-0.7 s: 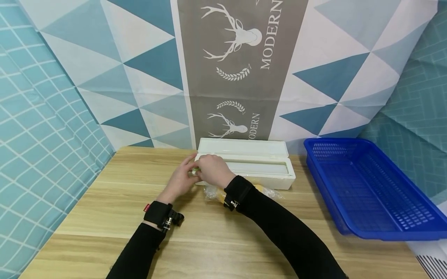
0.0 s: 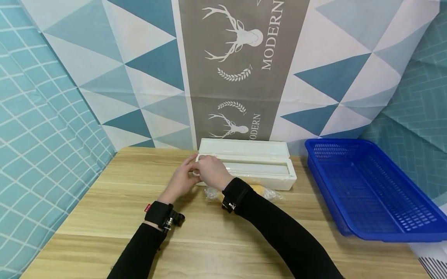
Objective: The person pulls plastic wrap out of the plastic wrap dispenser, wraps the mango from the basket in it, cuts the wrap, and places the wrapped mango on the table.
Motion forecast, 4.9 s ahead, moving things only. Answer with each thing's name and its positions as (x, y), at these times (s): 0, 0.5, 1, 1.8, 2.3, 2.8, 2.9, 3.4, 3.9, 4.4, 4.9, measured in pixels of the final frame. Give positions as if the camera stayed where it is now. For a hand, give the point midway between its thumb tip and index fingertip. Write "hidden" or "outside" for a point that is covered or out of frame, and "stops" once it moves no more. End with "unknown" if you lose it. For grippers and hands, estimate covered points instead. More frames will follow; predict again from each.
right hand: (191, 173) (193, 172) (192, 173) (194, 173) (196, 172) (199, 172) (199, 172) (202, 173) (205, 174) (207, 174) (209, 173)

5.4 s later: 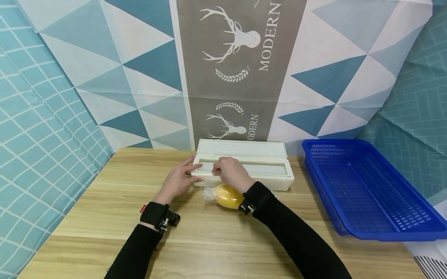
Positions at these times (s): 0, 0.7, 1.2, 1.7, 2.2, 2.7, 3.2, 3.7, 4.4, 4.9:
right hand: (210, 174) (217, 174) (221, 174) (229, 175) (233, 176) (236, 177) (239, 177) (246, 178) (253, 178) (258, 179)

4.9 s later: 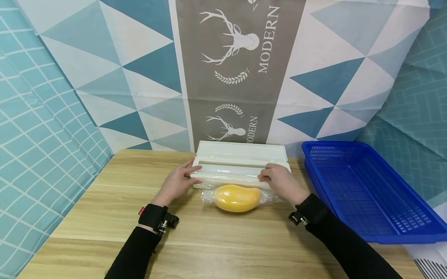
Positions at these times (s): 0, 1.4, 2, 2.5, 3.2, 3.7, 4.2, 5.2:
right hand: (257, 180) (264, 182) (267, 182) (272, 182) (277, 183) (279, 183) (282, 183) (280, 178)

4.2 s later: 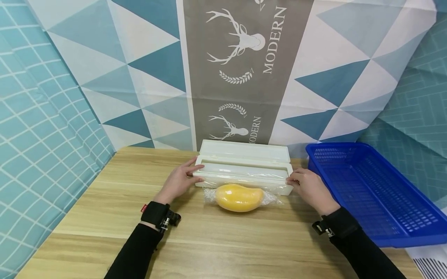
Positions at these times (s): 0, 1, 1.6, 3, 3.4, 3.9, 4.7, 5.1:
yellow mango in plastic wrap: (240, 198) (240, 198) (241, 198) (241, 198) (242, 198) (246, 201) (242, 191) (246, 188)
left hand: (199, 173) (195, 169) (238, 188) (237, 198) (241, 195) (241, 204) (259, 195) (246, 186)
right hand: (285, 183) (284, 178) (247, 187) (243, 197) (244, 203) (244, 204) (249, 194) (247, 193)

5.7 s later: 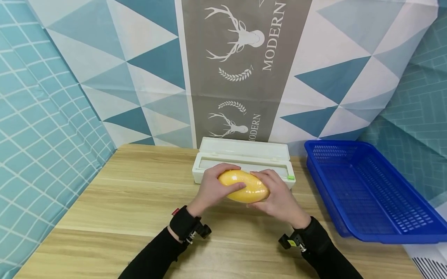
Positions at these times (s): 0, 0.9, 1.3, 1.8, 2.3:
left hand: (238, 179) (209, 166) (212, 168) (216, 168) unknown
right hand: (246, 192) (261, 171) (269, 173) (266, 175) unknown

